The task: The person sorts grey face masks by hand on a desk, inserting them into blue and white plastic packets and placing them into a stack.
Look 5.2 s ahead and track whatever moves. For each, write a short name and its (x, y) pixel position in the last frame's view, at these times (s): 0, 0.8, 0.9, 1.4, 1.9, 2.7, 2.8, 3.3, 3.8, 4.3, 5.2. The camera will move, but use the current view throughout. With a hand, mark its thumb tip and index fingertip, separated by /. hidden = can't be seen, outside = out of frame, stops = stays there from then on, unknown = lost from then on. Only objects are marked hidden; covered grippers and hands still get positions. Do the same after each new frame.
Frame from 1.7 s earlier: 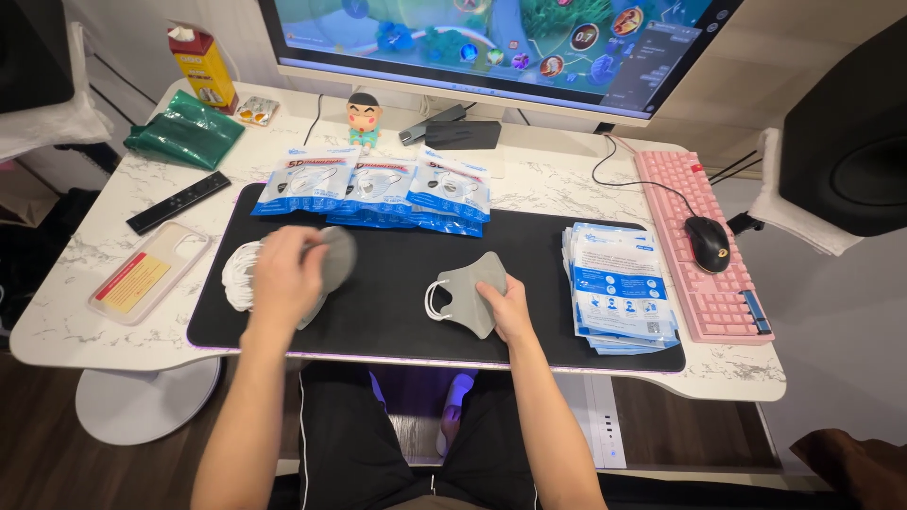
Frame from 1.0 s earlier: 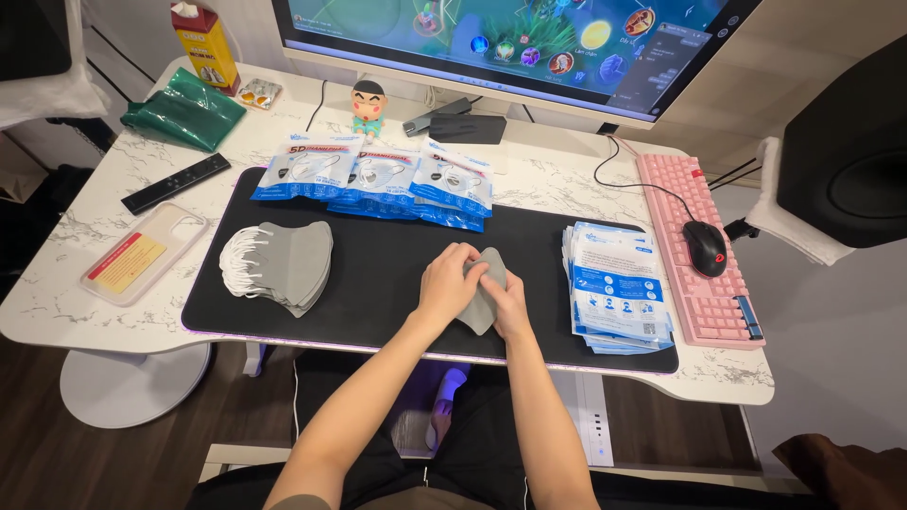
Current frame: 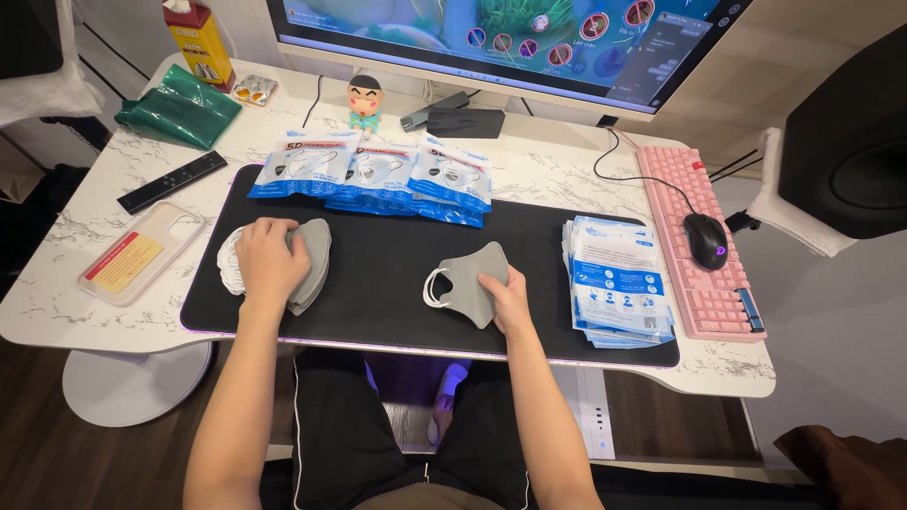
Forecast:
grey face mask: (295, 261) (300, 258) (301, 257) (424, 267) (480, 285) hidden hidden hidden hidden hidden hidden
grey face mask: hidden hidden hidden (292, 258) (292, 258) (292, 258) (292, 258) (292, 258) (304, 258) (305, 257) (477, 284)
left hand: (296, 238)/(294, 229) (293, 235)/(293, 235) (289, 233)/(288, 228) (419, 245)/(423, 239) (482, 259)/(477, 255) (424, 250)/(416, 243) (391, 239)/(387, 236) (305, 233)/(306, 225) (306, 234)/(304, 225) (300, 229)/(300, 226) (482, 259)/(483, 246)
right hand: (477, 271)/(479, 269) (476, 272)/(480, 271) (476, 272)/(479, 270) (476, 274)/(479, 271) (502, 254)/(482, 266) (480, 271)/(478, 268) stops

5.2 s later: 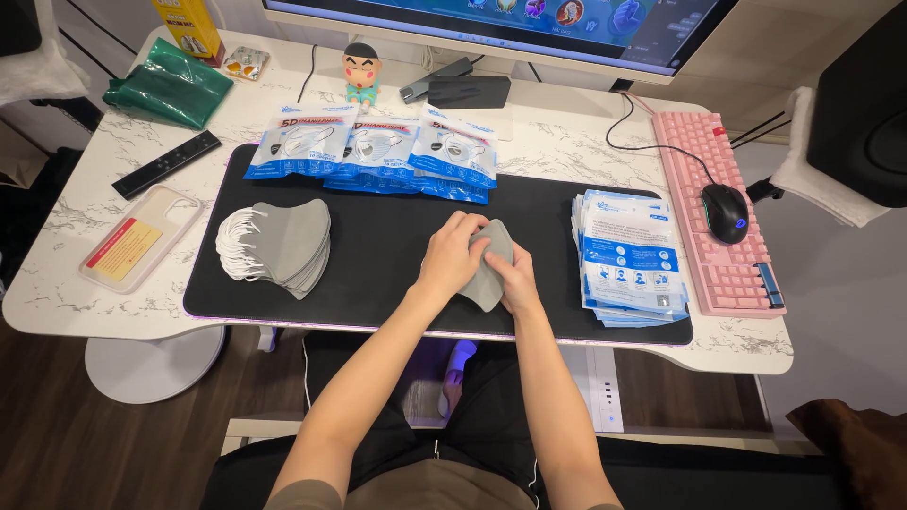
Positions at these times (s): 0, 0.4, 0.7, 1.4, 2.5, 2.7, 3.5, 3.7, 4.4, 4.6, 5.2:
grey face mask: (286, 242) (286, 242) (286, 242) (286, 242) (309, 242) (375, 245) (490, 263) hidden hidden hidden hidden
left hand: (485, 239)/(486, 224) (475, 236)/(469, 230) (372, 202)/(372, 200) (303, 207)/(302, 206) (298, 210)/(303, 210) (373, 223)/(374, 216) (486, 238)/(485, 231) (479, 235)/(473, 224) (308, 210)/(301, 205) stops

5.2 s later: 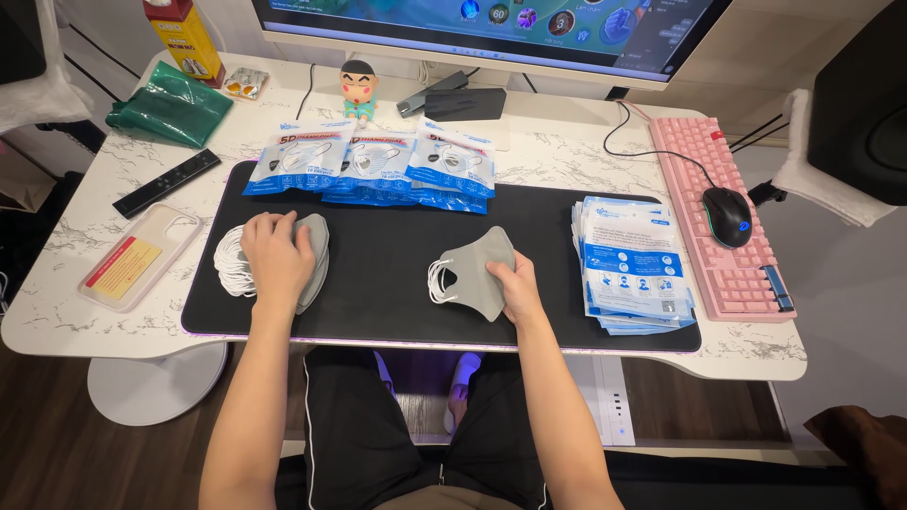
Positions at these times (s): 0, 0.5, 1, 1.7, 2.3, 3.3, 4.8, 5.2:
grey face mask: (300, 256) (301, 252) (462, 278) (482, 274) hidden hidden hidden hidden
grey face mask: hidden hidden (288, 257) (288, 257) (288, 257) (299, 256) (306, 261) (446, 274)
left hand: (301, 226)/(295, 218) (287, 220)/(286, 223) (457, 255)/(459, 246) (478, 249)/(477, 240) (292, 219)/(295, 216) (298, 225)/(293, 232) (311, 233)/(303, 231) (445, 251)/(448, 225)

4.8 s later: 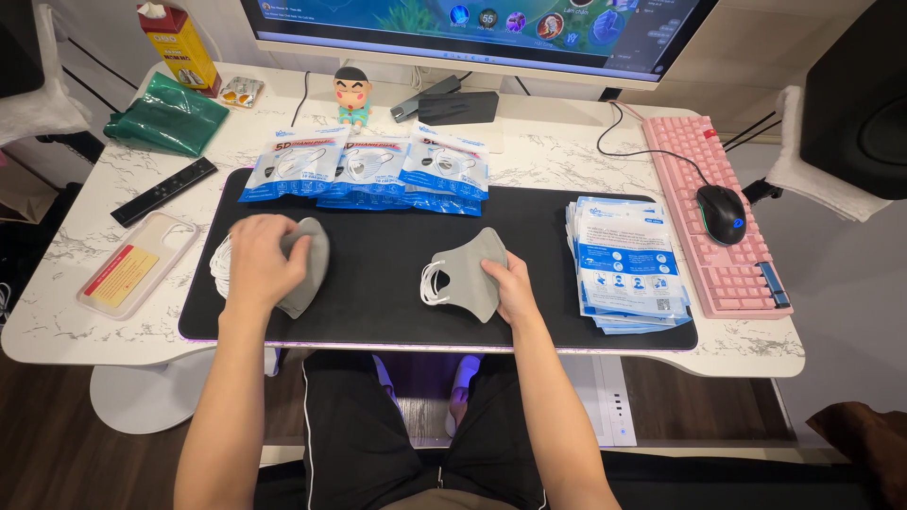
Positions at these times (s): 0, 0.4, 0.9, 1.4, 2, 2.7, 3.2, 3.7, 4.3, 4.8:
grey face mask: (299, 265) (437, 275) (478, 275) hidden hidden hidden hidden hidden hidden hidden
grey face mask: hidden (279, 261) (279, 261) (279, 261) (279, 261) (288, 261) (429, 272) (478, 272) hidden hidden
left hand: (306, 237)/(298, 235) (438, 253)/(441, 227) (479, 254)/(477, 237) (342, 213)/(346, 202) (304, 233)/(297, 224) (286, 226)/(288, 226) (431, 240)/(436, 236) (477, 245)/(477, 245) (391, 218)/(382, 213) (291, 236)/(290, 232)

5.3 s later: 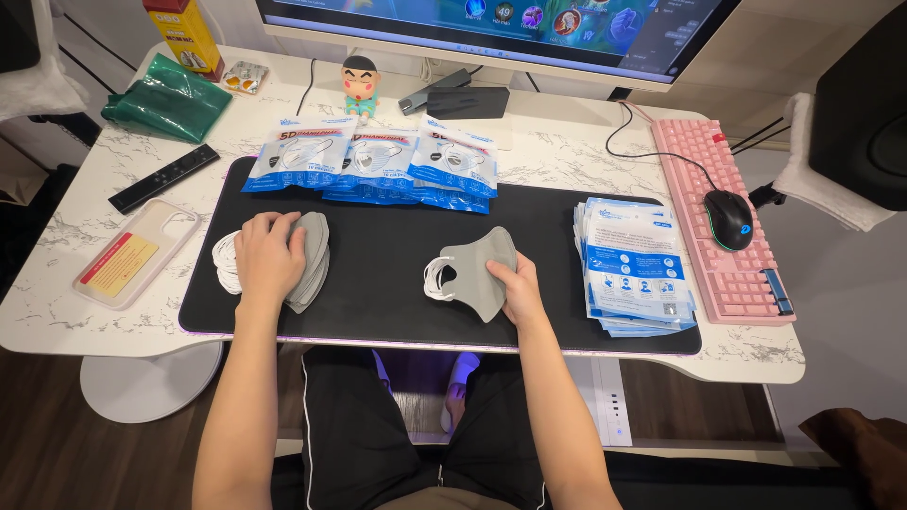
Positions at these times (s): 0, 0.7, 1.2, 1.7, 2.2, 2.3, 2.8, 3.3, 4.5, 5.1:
bunch of grey face masks: (475, 272) (476, 272) (483, 273) (490, 278) (466, 269) (473, 273) (476, 270) (489, 294) (473, 277) (506, 266)
grey face mask: (299, 256) (297, 253) (435, 268) (492, 276) hidden hidden hidden hidden hidden hidden
blue and white plastic mask packet: (635, 262) (635, 262) (635, 262) (635, 262) (635, 262) (635, 262) (633, 260) (462, 249) (393, 247) (397, 265)
left hand: (299, 228)/(296, 219) (287, 224)/(287, 218) (431, 234)/(434, 226) (486, 247)/(481, 243) (560, 253)/(556, 236) (610, 287)/(604, 262) (583, 275)/(599, 271) (385, 238)/(412, 235) (424, 265)/(433, 269) (436, 273)/(440, 272)
right hand: (486, 260)/(485, 253) (486, 259)/(485, 251) (486, 260)/(486, 254) (495, 250)/(487, 253) (488, 259)/(489, 253) (492, 255)/(496, 248) (493, 255)/(495, 249) (493, 250)/(494, 232) (479, 267)/(479, 262) (509, 257)/(510, 254)

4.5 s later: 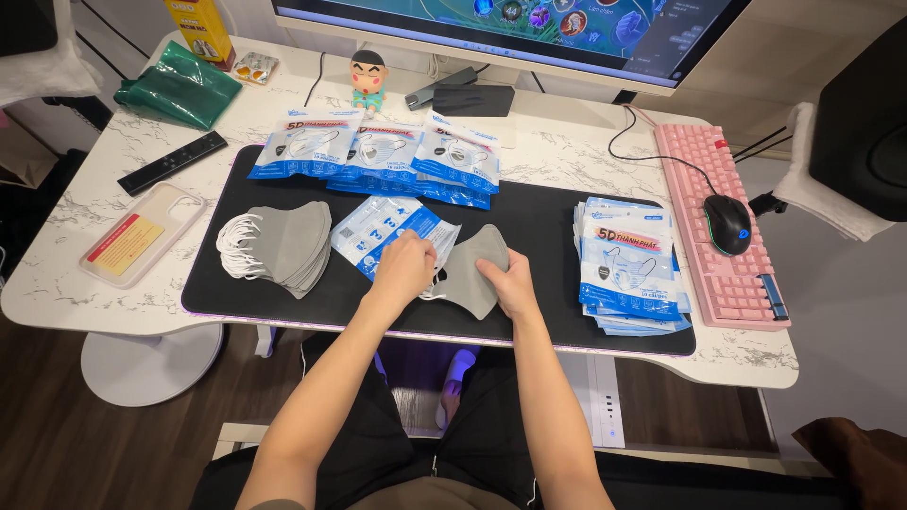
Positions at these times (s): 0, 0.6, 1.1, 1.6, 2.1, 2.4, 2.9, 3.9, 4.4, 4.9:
bunch of grey face masks: (471, 271) (503, 260) (484, 271) (489, 272) (482, 289) hidden hidden hidden hidden hidden
blue and white plastic mask packet: (393, 238) (396, 256) (421, 246) (428, 247) (450, 259) (452, 264) (476, 287) (446, 288) (446, 294) (446, 303)
left hand: (423, 257)/(431, 262) (434, 266)/(439, 265) (461, 272)/(466, 269) (461, 271)/(468, 252) (467, 279)/(481, 265) (479, 290)/(491, 277) (443, 300)/(465, 277) (428, 246)/(431, 254) (424, 245)/(428, 254) (439, 263)/(434, 262)
right hand: (476, 261)/(477, 257) (506, 250)/(507, 248) (474, 259)/(491, 256) (470, 265)/(486, 266) (468, 267)/(485, 266) (472, 273)/(489, 263) (509, 270)/(506, 245) (487, 247)/(482, 245) (480, 253)/(475, 252) (466, 265)/(469, 269)

